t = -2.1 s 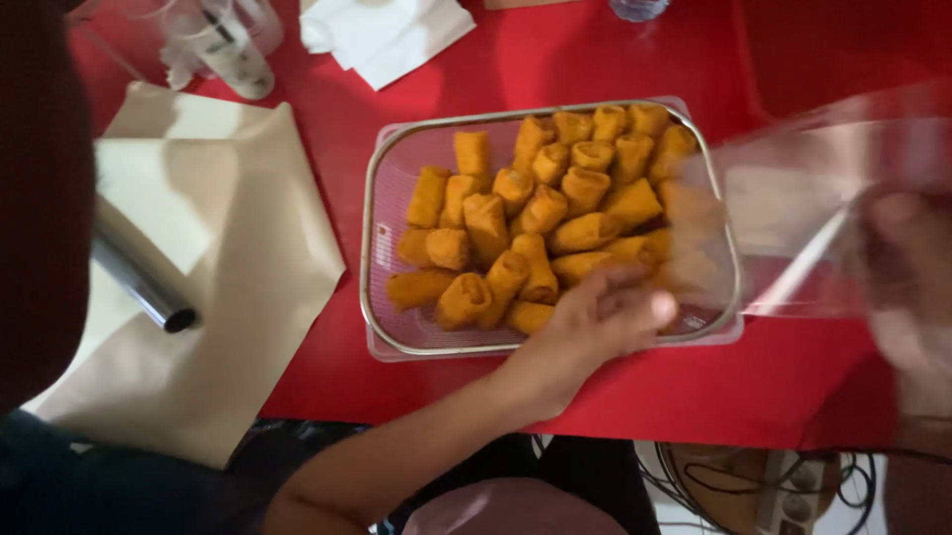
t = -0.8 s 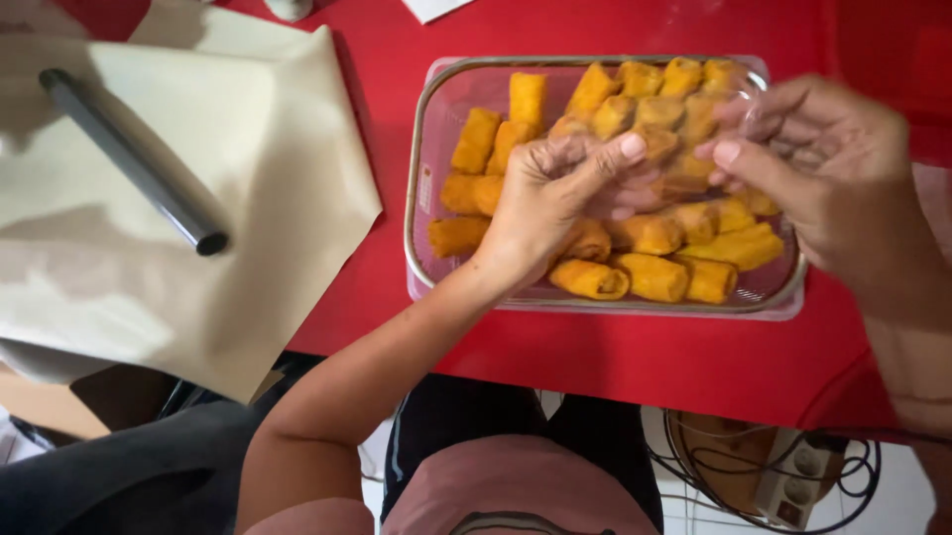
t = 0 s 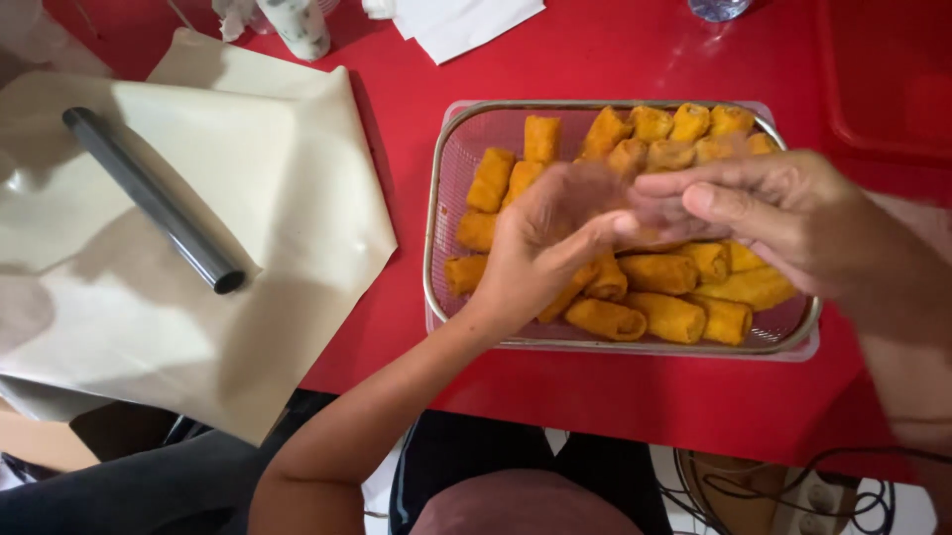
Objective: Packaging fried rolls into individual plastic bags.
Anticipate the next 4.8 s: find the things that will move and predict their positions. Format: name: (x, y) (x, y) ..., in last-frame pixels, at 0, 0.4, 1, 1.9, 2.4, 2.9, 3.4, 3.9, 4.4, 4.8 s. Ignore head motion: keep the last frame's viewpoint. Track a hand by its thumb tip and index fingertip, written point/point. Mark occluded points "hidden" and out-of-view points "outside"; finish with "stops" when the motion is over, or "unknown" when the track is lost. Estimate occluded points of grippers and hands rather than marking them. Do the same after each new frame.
clear plastic bag: (654, 201) (620, 210) (637, 155) (521, 151) (510, 147) (509, 156) (525, 152) (531, 147) (555, 166) (533, 180)
golden fried roll: (654, 174) (654, 174) (654, 174) (654, 174) (652, 155) (650, 136) (648, 116) (642, 99) (580, 158) (556, 155)
left hand: (621, 225)/(607, 175) (568, 221)/(597, 201) (580, 176)/(606, 114) (457, 120)/(512, 117) (446, 126)/(488, 125) (448, 129)/(492, 135) (461, 126)/(515, 125) (456, 128)/(524, 122) (461, 136)/(538, 132) (447, 133)/(529, 131)
right hand: (704, 205)/(651, 184) (673, 331)/(627, 251) (686, 178)/(633, 163) (657, 167)/(667, 134) (617, 211)/(646, 179) (641, 214)/(654, 174) (692, 130)/(712, 63) (680, 117)/(707, 59) (622, 157)/(619, 107) (590, 127)/(579, 97)

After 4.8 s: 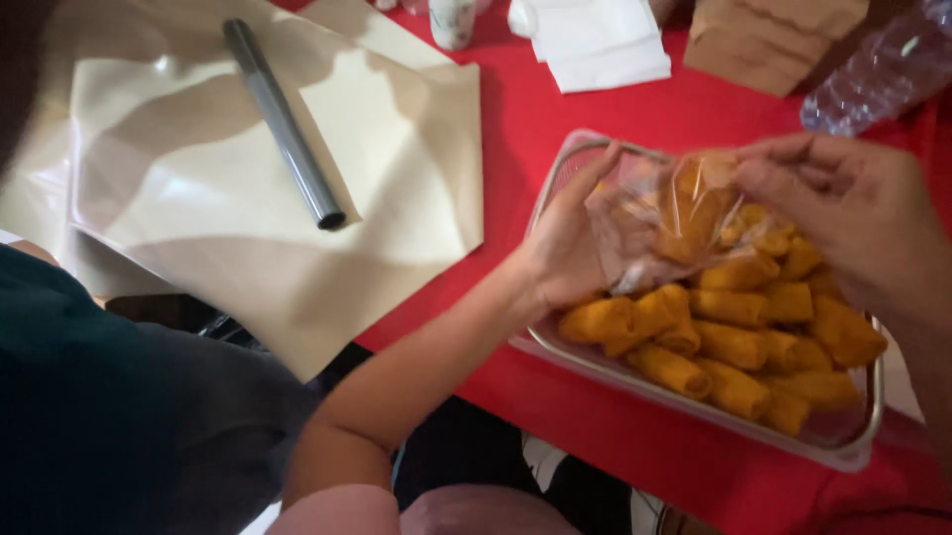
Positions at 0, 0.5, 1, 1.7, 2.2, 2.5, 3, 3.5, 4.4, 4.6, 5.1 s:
clear plastic bag: (666, 220) (698, 212) (673, 206) (692, 225) (665, 213) (661, 206) (618, 205) (494, 102) (455, 121) (456, 121) (450, 130)
golden fried roll: (696, 205) (693, 207) (659, 206) (658, 239) (636, 220) (627, 223) (575, 217) (465, 124) (420, 145) stops
white paper napkin: (604, 51) (604, 51) (604, 51) (604, 51) (604, 51) (604, 51) (604, 51) (604, 51) (564, 32) (571, 37) (777, 163)
left hand: (610, 150)/(677, 175) (654, 183)/(682, 196) (655, 191)/(667, 196) (687, 221)/(687, 217) (659, 197)/(668, 190) (643, 200)/(656, 194) (592, 182)/(591, 181) (455, 83)/(463, 94) (415, 106)/(443, 110) (417, 106)/(445, 111) (414, 108)/(428, 110)
right hand: (747, 191)/(742, 161) (761, 173)/(755, 167) (726, 250)/(723, 233) (748, 205)/(731, 204) (751, 241)/(745, 240) (780, 242)/(778, 235) outside (948, 113)/(948, 89) (589, 75)/(588, 48) (592, 78)/(596, 76) unknown

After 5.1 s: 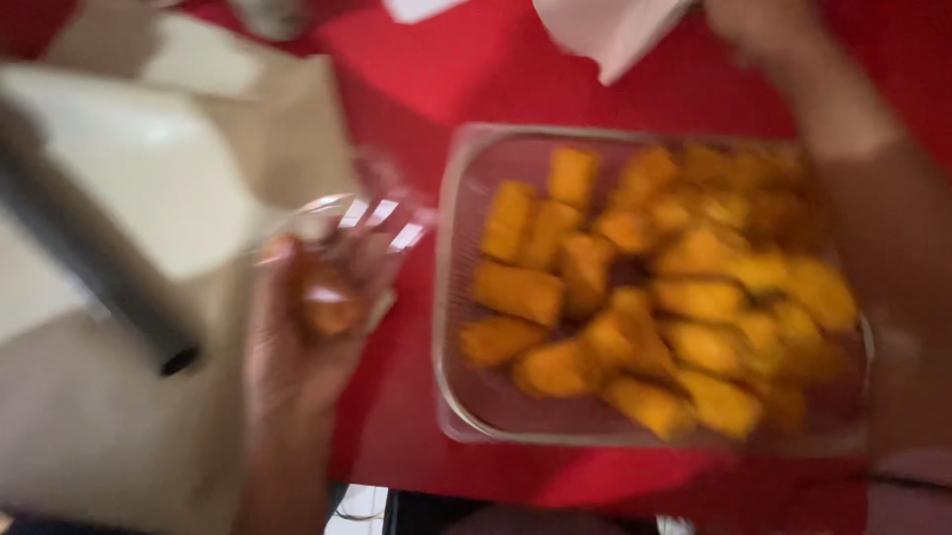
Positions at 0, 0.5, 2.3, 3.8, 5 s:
clear plastic bag: (342, 253) (446, 316) (717, 488) (745, 473) (810, 530)
golden fried roll: (315, 287) (419, 365) (635, 501) (677, 503) outside
white paper napkin: (793, 177) outside outside stops
small green chili: hidden hidden hidden (707, 489) outside
left hand: (275, 248)/(299, 235) (387, 330)/(411, 302) (652, 505)/(653, 478) (687, 526)/(672, 406) (785, 530)/(790, 438)

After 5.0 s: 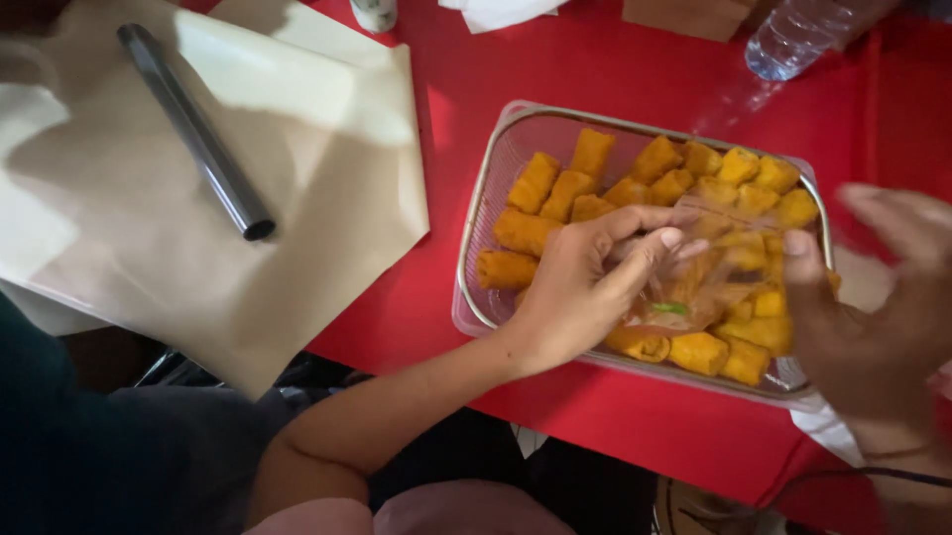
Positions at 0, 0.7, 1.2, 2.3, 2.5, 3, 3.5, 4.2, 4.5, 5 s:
clear plastic bag: (692, 267) (692, 266) (692, 261) (656, 210) (650, 206) (648, 197) (653, 192) (686, 261) (675, 287) (658, 305)
golden fried roll: (662, 309) (678, 297) (678, 294) (639, 263) (631, 255) (631, 250) (643, 246) (678, 297) (663, 316) (652, 317)
small green chili: (669, 308) hidden hidden (644, 252) (637, 245) (639, 238) (648, 234) (685, 280) (667, 294) (653, 296)
left hand: (668, 241)/(688, 220) (683, 251)/(700, 213) (681, 245)/(707, 203) (624, 178)/(648, 147) (616, 171)/(640, 143) (614, 163)/(637, 137) (618, 159)/(639, 130) (645, 242)/(660, 227) (628, 241)/(650, 236) (609, 267)/(632, 256)
right hand: (806, 234)/(870, 198) (728, 186)/(732, 185) (723, 187)/(736, 178) (814, 110)/(829, 96) (843, 91)/(859, 60) (757, 111)/(762, 102) (820, 88)/(831, 46) (741, 283)/(712, 255) (733, 318)/(689, 278) (712, 320)/(675, 261)

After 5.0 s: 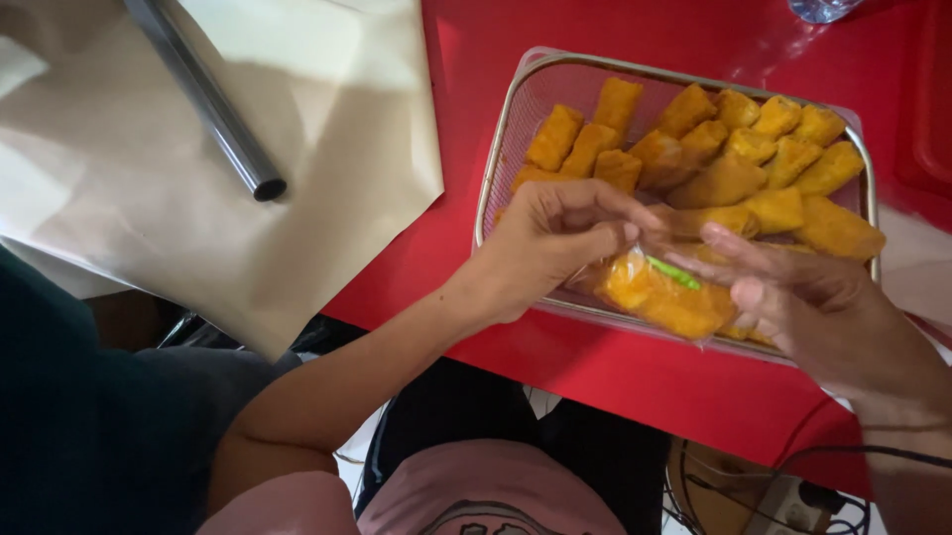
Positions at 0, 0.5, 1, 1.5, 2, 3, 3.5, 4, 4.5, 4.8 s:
clear plastic bag: (677, 282) (681, 279) (659, 265) (640, 274) (657, 274) (676, 248) (712, 246) (800, 220) outside outside
golden fried roll: (669, 294) (677, 286) (656, 272) (638, 271) (657, 278) (676, 250) (711, 249) (799, 223) outside outside
small green chili: (672, 272) (686, 255) (677, 258) (668, 261) hidden hidden hidden hidden hidden hidden
left hand: (627, 239)/(653, 227) (623, 236)/(634, 244) (620, 261)/(621, 226) (615, 250)/(628, 236) (627, 237)/(635, 241) (650, 266)/(659, 229) (668, 244)/(673, 234) (683, 233)/(690, 182) (541, 339)/(550, 298) (540, 342)/(548, 303)
right hand: (734, 300)/(699, 234) (776, 309)/(733, 281) (739, 301)/(711, 272) (701, 327)/(683, 323) (690, 348)/(704, 286) (710, 317)/(724, 263) (688, 320)/(690, 237) (771, 291)/(753, 238) outside outside

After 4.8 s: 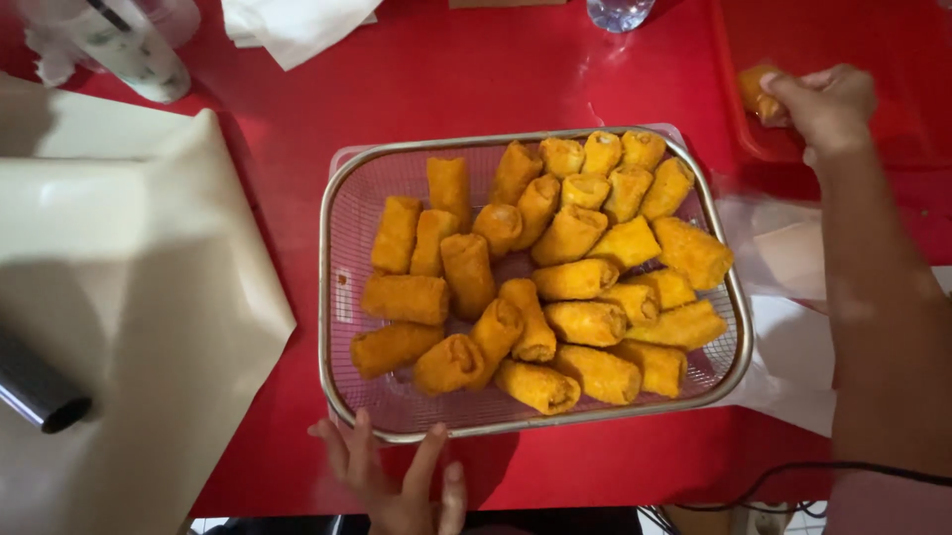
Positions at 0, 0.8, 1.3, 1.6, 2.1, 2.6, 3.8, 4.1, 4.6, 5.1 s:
clear plastic bag: (763, 92) (798, 150) (798, 150) (798, 150) (798, 150) (798, 150) hidden hidden hidden hidden
golden fried roll: (763, 92) (798, 150) (798, 150) (798, 150) (798, 150) (798, 150) hidden hidden hidden hidden
clear plastic bag: hidden (810, 246) (810, 246) (805, 260) (816, 288) (872, 277) (431, 311) (494, 341) (463, 321) (428, 351)
left hand: (453, 465)/(443, 426) (468, 470)/(477, 446) outside/(573, 518) outside (674, 474)/(696, 477) (699, 432)/(703, 350) (383, 350)/(404, 340) (404, 351)/(466, 343) (389, 387)/(365, 286) (356, 358)/(398, 288)
right hand: (778, 76)/(787, 89) (779, 255)/(775, 239) (816, 300)/(812, 286) (838, 274)/(845, 265) (826, 255)/(820, 275) (838, 323)/(835, 339) (573, 272)/(548, 239) (564, 301)/(496, 335) (543, 288)/(527, 278) (499, 377)/(414, 288)

